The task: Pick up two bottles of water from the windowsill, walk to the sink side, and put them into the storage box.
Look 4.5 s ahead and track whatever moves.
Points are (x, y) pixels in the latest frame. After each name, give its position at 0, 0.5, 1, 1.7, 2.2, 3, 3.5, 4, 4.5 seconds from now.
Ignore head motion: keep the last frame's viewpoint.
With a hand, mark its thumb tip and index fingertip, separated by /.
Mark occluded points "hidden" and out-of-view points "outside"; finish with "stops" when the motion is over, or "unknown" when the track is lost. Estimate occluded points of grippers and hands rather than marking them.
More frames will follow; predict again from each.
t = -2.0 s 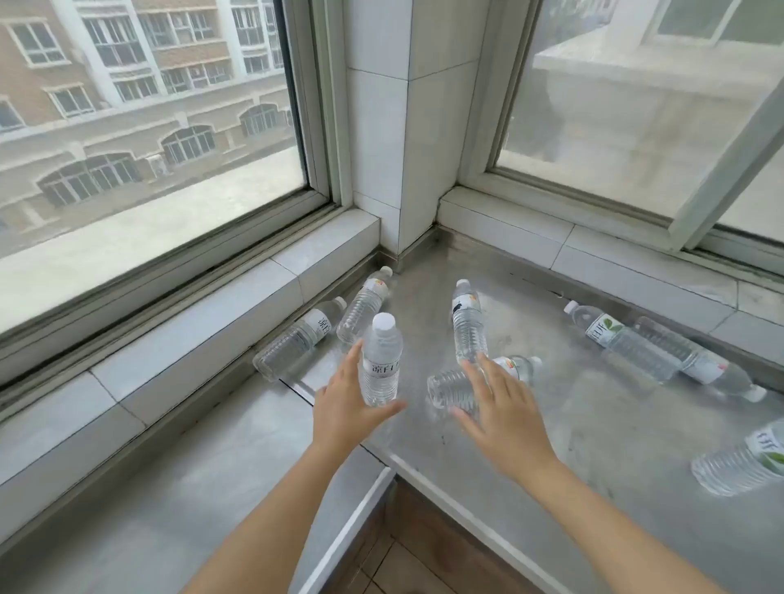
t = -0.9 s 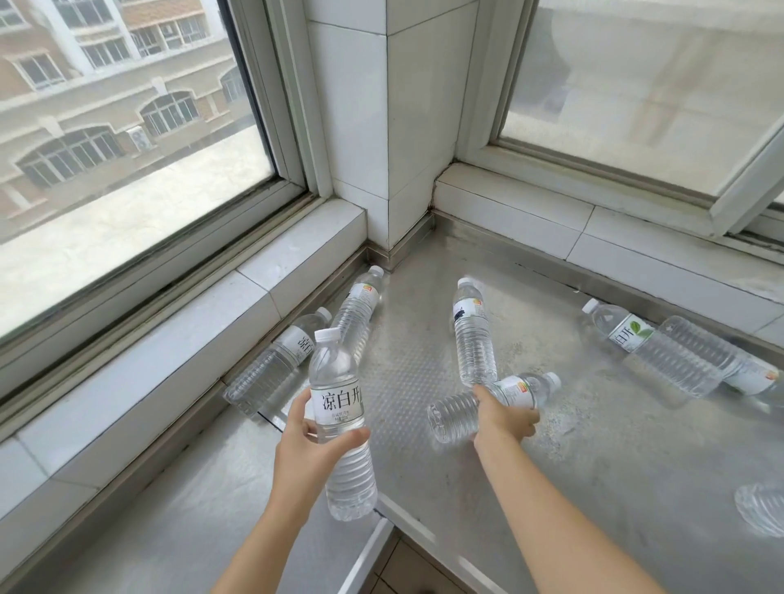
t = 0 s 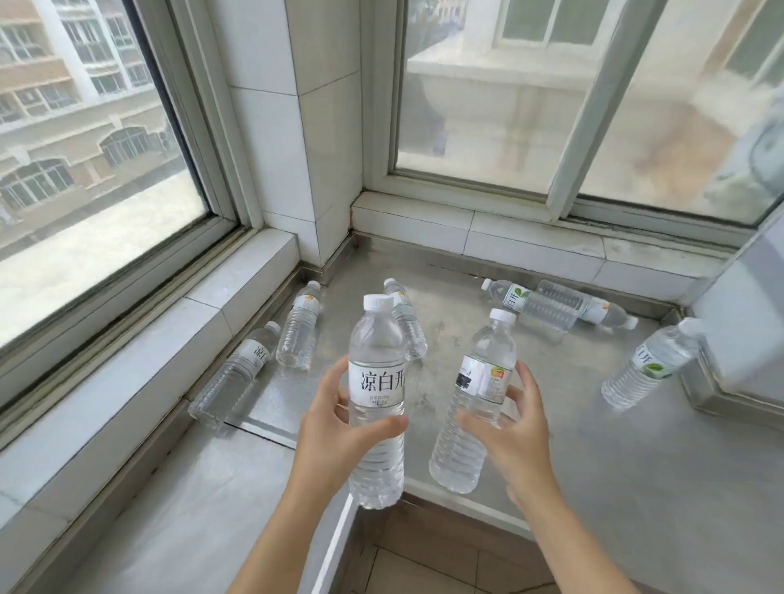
clear water bottle with white label: (377, 402) outside outside hidden hidden hidden hidden hidden hidden
clear water bottle with white label: (475, 402) outside hidden hidden hidden hidden hidden hidden hidden
left hand: (405, 425)/(366, 356) outside/(635, 549) unknown
right hand: (455, 416)/(509, 358) outside unknown

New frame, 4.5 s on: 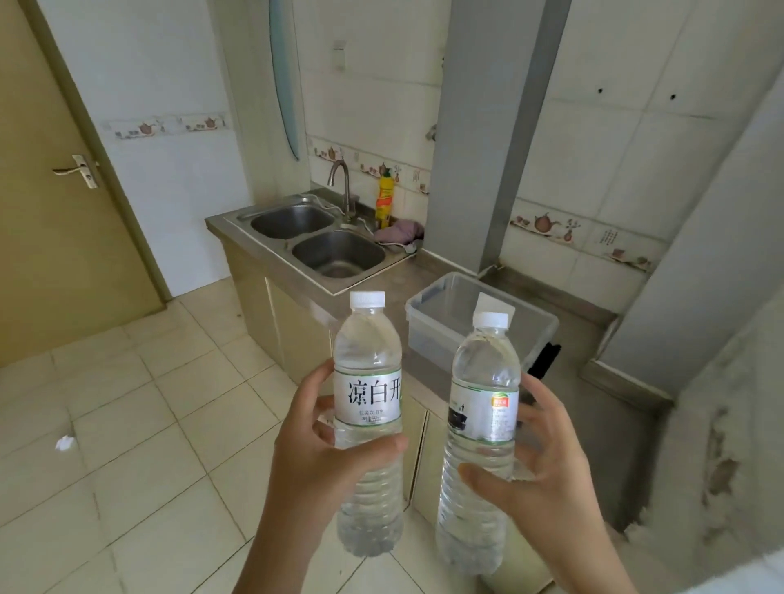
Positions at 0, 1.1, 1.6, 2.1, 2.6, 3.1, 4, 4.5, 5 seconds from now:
clear water bottle with white label: (369, 421) (508, 281) (510, 303) (507, 305) (505, 303) (505, 303) (505, 303) hidden hidden
clear water bottle with white label: (479, 441) (534, 298) (535, 312) (536, 313) (533, 314) (533, 314) (533, 314) hidden hidden
left hand: (402, 450)/(346, 361) (512, 302)/(504, 267) (513, 322)/(507, 291) (513, 321)/(511, 291) (505, 286)/(503, 283) (489, 292)/(495, 289) (499, 445)/(528, 451) outside unknown
right hand: (457, 483)/(504, 382) (512, 311)/(542, 279) (516, 315)/(545, 291) (520, 316)/(550, 294) (543, 308)/(559, 299) (531, 310)/(549, 307) (493, 496)/(535, 527) outside unknown

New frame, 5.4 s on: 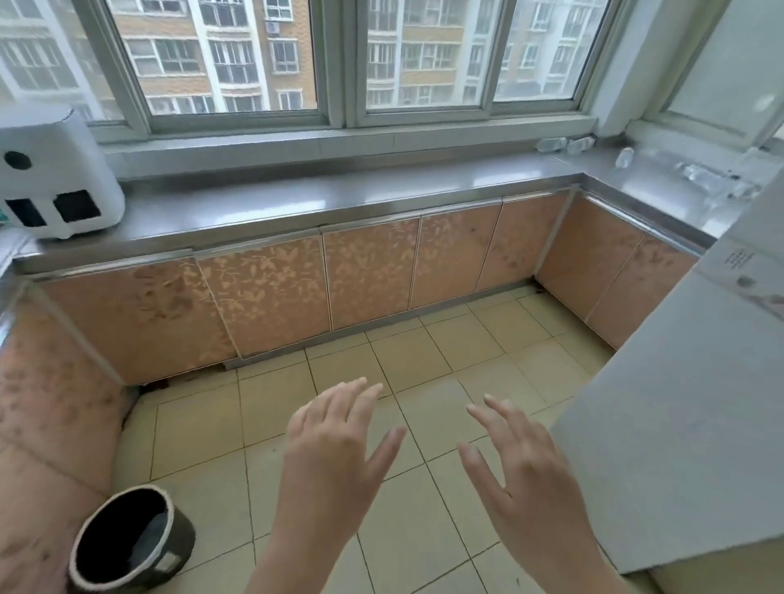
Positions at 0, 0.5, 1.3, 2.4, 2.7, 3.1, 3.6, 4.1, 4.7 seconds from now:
left hand: (394, 427)/(373, 398) (423, 278)/(409, 269) (448, 169)/(442, 170) (559, 135)/(554, 138) (570, 134)/(565, 138) (581, 122)/(575, 126) (568, 139)/(566, 135) (562, 147)/(556, 141) (559, 145)/(557, 136)
right hand: (466, 447)/(465, 410) (461, 285)/(464, 277) (472, 161)/(475, 162) (581, 130)/(582, 134) (591, 126)/(591, 131) (598, 116)/(598, 122) (585, 130)/(585, 128) (584, 140)/(589, 138) (577, 138)/(583, 141)

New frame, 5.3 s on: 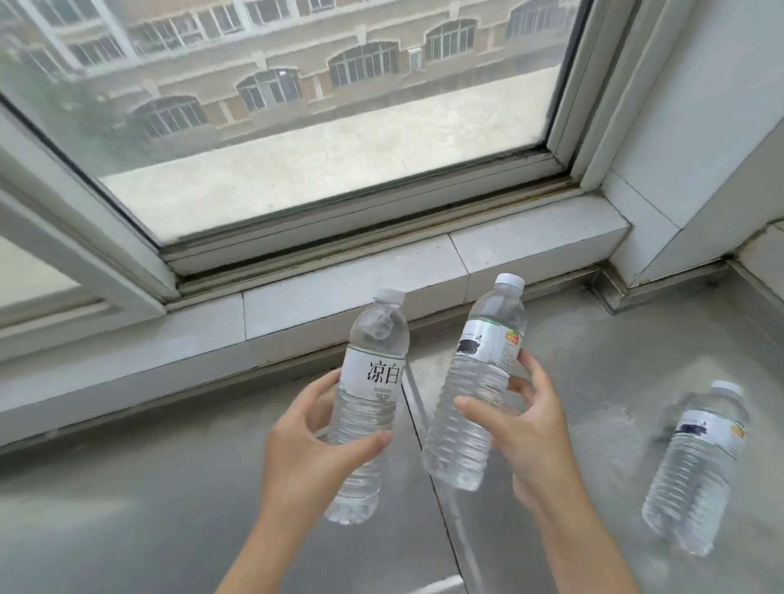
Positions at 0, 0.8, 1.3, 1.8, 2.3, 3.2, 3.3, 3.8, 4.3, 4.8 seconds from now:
clear water bottle with white label: (366, 404) outside hidden hidden hidden hidden hidden hidden hidden hidden
clear water bottle with white label: (477, 382) outside hidden hidden hidden hidden hidden hidden hidden hidden
right hand: (457, 405)/(509, 342) outside unknown

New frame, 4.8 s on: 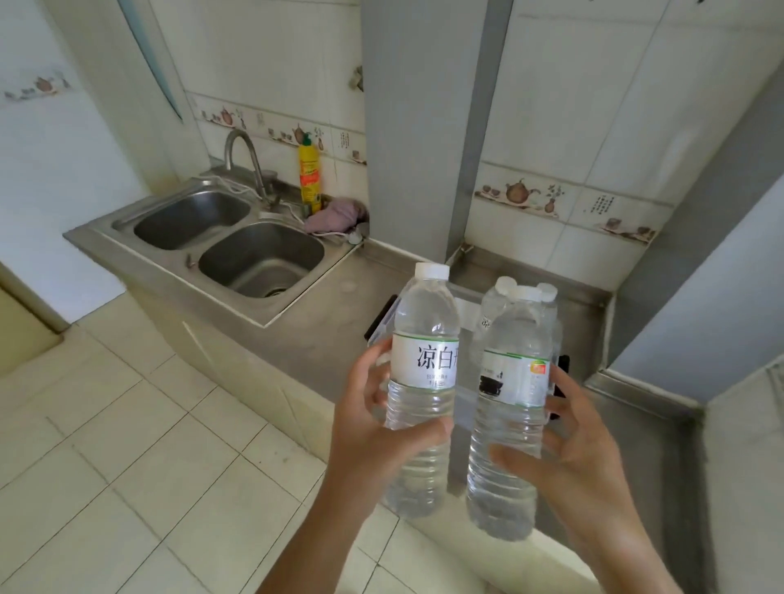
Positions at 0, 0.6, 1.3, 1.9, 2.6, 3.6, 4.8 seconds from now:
clear water bottle with white label: (421, 389) (493, 284) (487, 331) (486, 337) (487, 342) (487, 342) hidden
clear water bottle with white label: (510, 412) (540, 319) (530, 352) (524, 356) (524, 357) (524, 357) hidden
left hand: (452, 435)/(402, 342) (499, 322)/(486, 263) (496, 358)/(480, 316) (496, 367)/(482, 321) (500, 326)/(494, 297) outside unknown
right hand: (486, 460)/(539, 365) (505, 341)/(558, 286) (501, 363)/(542, 326) (507, 359)/(534, 330) (544, 351)/(565, 335) outside unknown

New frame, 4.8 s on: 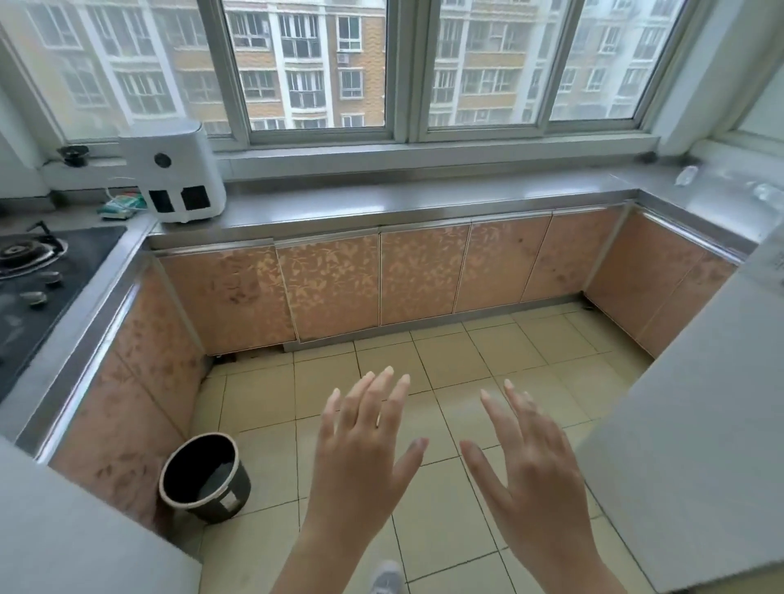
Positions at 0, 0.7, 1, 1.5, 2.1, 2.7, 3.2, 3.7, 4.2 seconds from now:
left hand: (421, 438)/(403, 384) (491, 257)/(485, 237) (528, 221)/(522, 205) (558, 185)/(555, 178) (622, 167)/(623, 164) (700, 159)/(698, 159) (753, 162)/(752, 163) (773, 176)/(767, 177) (755, 178)/(745, 181)
right hand: (469, 443)/(482, 398) (518, 261)/(532, 253) (554, 216)/(562, 216) (582, 179)/(591, 181) (642, 164)/(654, 164) (724, 154)/(735, 158) (776, 165)/outside outside outside

